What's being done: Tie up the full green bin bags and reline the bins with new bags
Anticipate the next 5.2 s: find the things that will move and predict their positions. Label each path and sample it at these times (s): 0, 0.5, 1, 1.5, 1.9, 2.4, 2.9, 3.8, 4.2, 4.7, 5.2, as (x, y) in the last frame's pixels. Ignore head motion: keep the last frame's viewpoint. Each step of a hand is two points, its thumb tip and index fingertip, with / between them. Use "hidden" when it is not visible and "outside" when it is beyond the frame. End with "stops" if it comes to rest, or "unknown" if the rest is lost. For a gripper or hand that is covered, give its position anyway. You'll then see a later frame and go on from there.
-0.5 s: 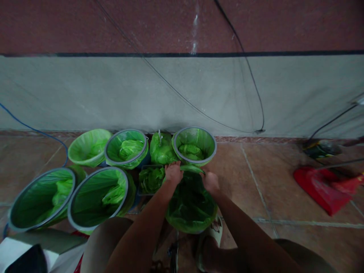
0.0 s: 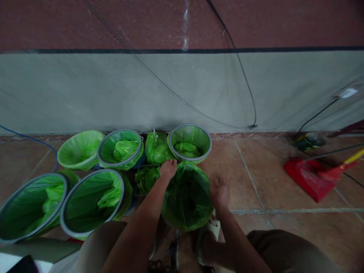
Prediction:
left hand: (175, 160)/(175, 166) (175, 171)/(175, 169) (178, 173)/(175, 164) (180, 170)/(179, 168) (169, 168)/(165, 162) (171, 170)/(170, 173) (168, 178)/(168, 177) (175, 165)/(172, 167) (174, 173)/(173, 171) (176, 170)/(171, 163) unknown
right hand: (211, 177)/(214, 175) (196, 172)/(195, 169) (194, 166)/(192, 164) (193, 169)/(192, 168) (206, 180)/(206, 179) (195, 166)/(194, 164) (197, 171)/(197, 166) (196, 169)/(194, 168) (201, 171)/(201, 171) (204, 152)/(207, 156) (214, 157)/(214, 159)

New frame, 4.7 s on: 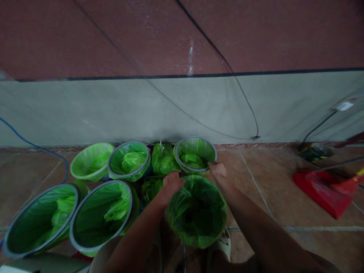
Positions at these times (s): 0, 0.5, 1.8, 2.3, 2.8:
grey plastic bin rim ring: (196, 154) (199, 155) (202, 205) (197, 205) (197, 206)
right hand: (210, 163)/(214, 167) (221, 169)/(221, 170) (230, 205)/(230, 203) (223, 206)/(225, 205) (223, 205)/(224, 203)

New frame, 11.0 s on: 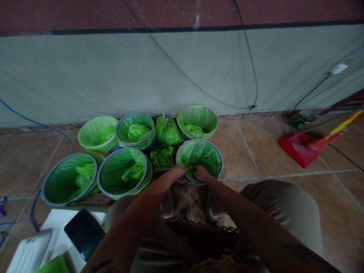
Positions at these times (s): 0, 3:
left hand: (189, 169)/(189, 175) (180, 171)/(178, 171)
right hand: (192, 170)/(193, 170) (194, 183)/(190, 179)

